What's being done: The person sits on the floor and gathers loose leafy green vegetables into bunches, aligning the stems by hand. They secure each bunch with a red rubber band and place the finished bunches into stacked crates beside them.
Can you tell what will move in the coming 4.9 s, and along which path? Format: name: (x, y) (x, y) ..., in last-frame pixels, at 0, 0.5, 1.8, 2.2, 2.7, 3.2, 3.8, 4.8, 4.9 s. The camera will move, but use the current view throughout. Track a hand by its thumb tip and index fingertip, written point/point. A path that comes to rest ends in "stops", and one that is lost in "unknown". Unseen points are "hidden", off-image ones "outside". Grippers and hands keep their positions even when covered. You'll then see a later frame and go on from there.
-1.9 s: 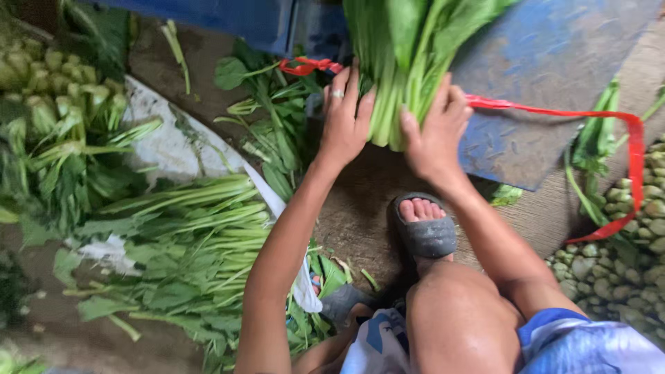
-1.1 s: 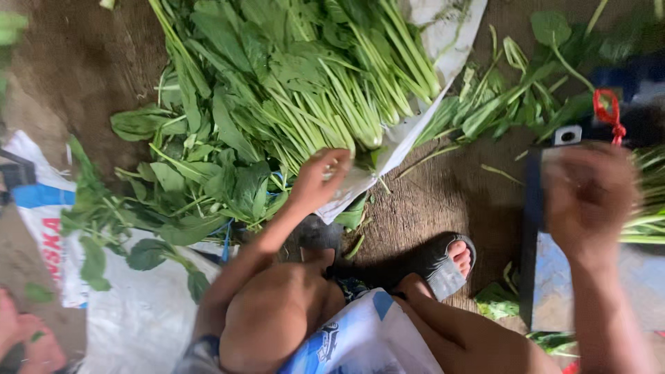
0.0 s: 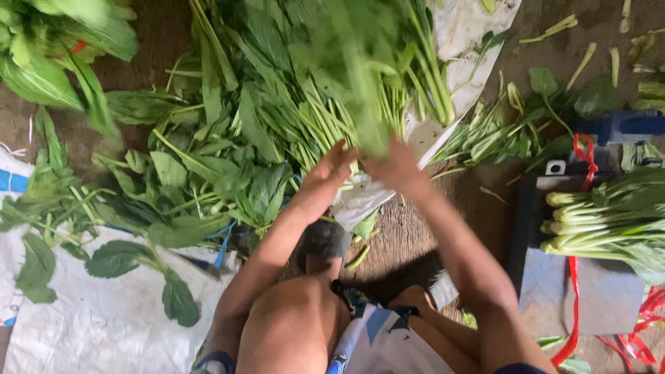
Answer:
large bunch of leafy greens: (359, 78) (290, 155) (253, 97) (276, 119) (293, 110) (259, 101) (255, 107) (300, 97) (297, 96)
left hand: (347, 166)/(344, 142) (339, 175)/(345, 173) (327, 163)/(324, 134) (331, 174)/(336, 146) (341, 160)/(355, 160) (282, 155)/(311, 141) (276, 163)/(299, 144) (315, 155)/(345, 138) (312, 151)/(344, 135)
right hand: (364, 160)/(377, 137) (363, 114)/(340, 86) (426, 82)/(445, 68) (399, 100)/(418, 78) (338, 192)/(356, 130) (436, 121)/(424, 87) (446, 108)/(439, 100) (362, 151)/(369, 147) (369, 154)/(372, 152)

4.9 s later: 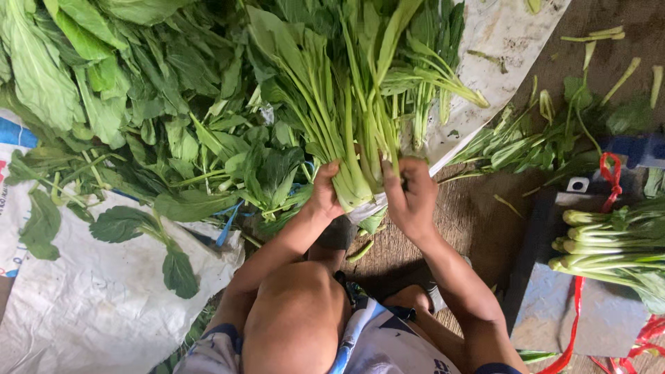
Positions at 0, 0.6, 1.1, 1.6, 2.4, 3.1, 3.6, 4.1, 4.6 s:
large bunch of leafy greens: (327, 109) (301, 114) (275, 124) (270, 126) (299, 127) (295, 134) (267, 144) (275, 136) (286, 132)
thin leafy green stalk: (439, 79) (439, 79) (446, 87) (529, 84) stops
left hand: (335, 164)/(367, 151) (267, 189)/(309, 156) (266, 185)/(311, 156) (265, 187)/(309, 163) (312, 168)/(349, 149) (298, 181)/(337, 164) (260, 199)/(303, 172) (264, 187)/(313, 167) (271, 186)/(317, 161)
right hand: (389, 173)/(392, 172) (615, 103)/(619, 93) (446, 131)/(440, 128) (502, 125)/(511, 91) (360, 186)/(374, 167) (372, 139)/(367, 114) (482, 115)/(478, 108) (539, 99)/(539, 100) (431, 141)/(436, 145)

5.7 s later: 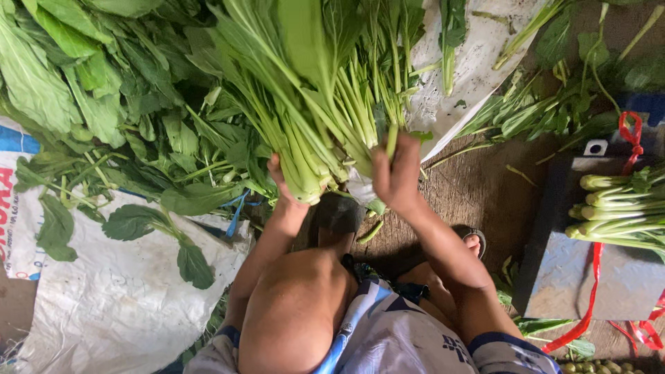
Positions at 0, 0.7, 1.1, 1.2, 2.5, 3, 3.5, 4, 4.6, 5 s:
large bunch of leafy greens: (275, 114) (285, 120) (287, 118) (283, 116) (261, 100) (264, 108) (262, 109) (264, 104) (267, 100) (271, 103)
left hand: (280, 156)/(320, 132) (300, 162)/(332, 145) (305, 159)/(330, 149) (299, 164)/(330, 149) (252, 162)/(295, 118) (249, 161)/(296, 128) (249, 158)/(298, 129) (254, 154)/(304, 124) (253, 151)/(305, 123) (259, 153)/(307, 126)
right hand: (382, 143)/(384, 144) (378, 126)/(398, 113) (390, 122)/(390, 119) (399, 118)/(400, 113) (390, 98)/(396, 107) (529, 49)/(544, 45) (398, 112)/(400, 97) (383, 106)/(401, 89) (387, 102)/(376, 81) (396, 100)/(432, 66)

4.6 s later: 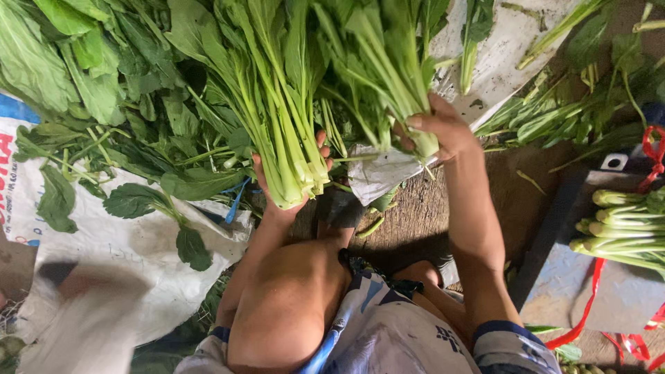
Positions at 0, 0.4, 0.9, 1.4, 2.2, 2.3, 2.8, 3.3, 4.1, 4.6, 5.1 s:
large bunch of leafy greens: (268, 104) (272, 106) (274, 109) (270, 110) (304, 117) (294, 112) (341, 84) (418, 76) (438, 201) (434, 140) (589, 226)
left hand: (251, 157)/(307, 129) (258, 157)/(309, 130) (262, 159)/(310, 131) (260, 163)/(310, 137) (311, 168)/(330, 166) (318, 170)/(335, 164) (365, 166)/(374, 153) (415, 205)/(423, 184) (418, 173)/(411, 156) (411, 188)/(401, 178) (467, 290)/(486, 264)
right hand: (394, 116)/(385, 91) (405, 111)/(446, 74) (385, 124)/(435, 71) (474, 95)/(467, 86) (327, 184)/(329, 127) (334, 186)/(338, 135) (379, 181)/(397, 132) (441, 213)/(446, 167) (447, 200)/(438, 175) (433, 204)/(419, 189) (475, 291)/(496, 261)

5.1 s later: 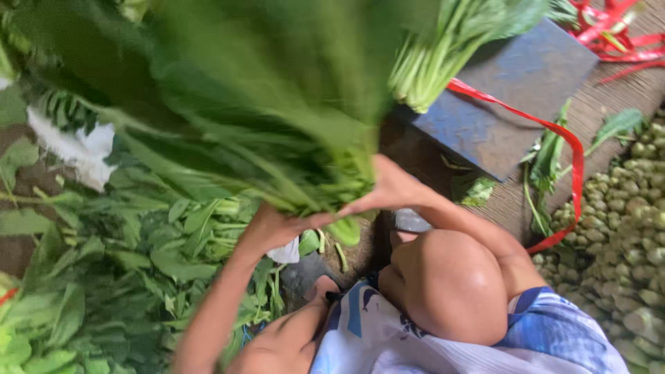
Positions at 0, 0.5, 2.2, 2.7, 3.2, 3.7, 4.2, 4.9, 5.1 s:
large bunch of leafy greens: (281, 114) (602, 35) outside stops
small bunch of leafy greens: hidden hidden hidden hidden hidden hidden (214, 145) (179, 142) (186, 183)
left hand: (328, 221)/(324, 190) (547, 81)/(556, 21) (281, 137)/(272, 126) (305, 217)/(293, 207) (296, 214)/(290, 204) (260, 232)/(263, 225) (283, 210)/(284, 204) (246, 210)/(255, 197) (224, 208)/(228, 192)
right hand: (352, 208)/(339, 176) (540, 74)/(552, 62) (590, 86)/(600, 77) (398, 25)/(392, 6) (238, 128)/(236, 122) (249, 95)/(252, 90) (238, 143)/(238, 137) (231, 147)/(226, 140) (255, 186)/(251, 183)

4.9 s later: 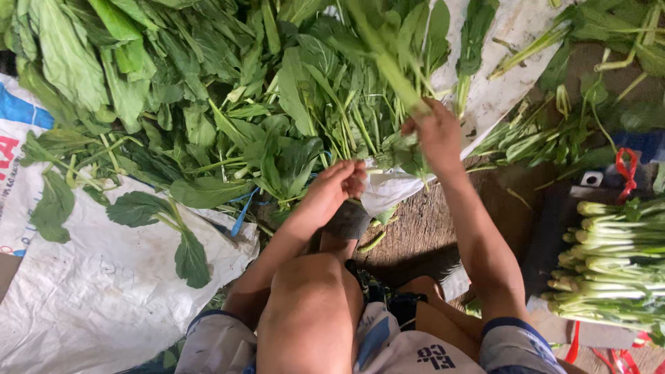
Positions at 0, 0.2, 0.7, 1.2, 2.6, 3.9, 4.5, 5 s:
small bunch of leafy greens: (384, 57) (345, 86) (266, 131) (276, 144) (319, 84) hidden hidden hidden
left hand: (349, 165)/(363, 165) (353, 153)/(365, 144) (296, 171)/(306, 181) (303, 174)/(312, 184) (345, 151)/(357, 147) (394, 247)/(400, 239) (434, 82)/(434, 65) outside
right hand: (406, 121)/(406, 108) (377, 163)/(376, 155) (395, 112)/(434, 82) (490, 111)/(495, 94) (656, 135)/outside unknown

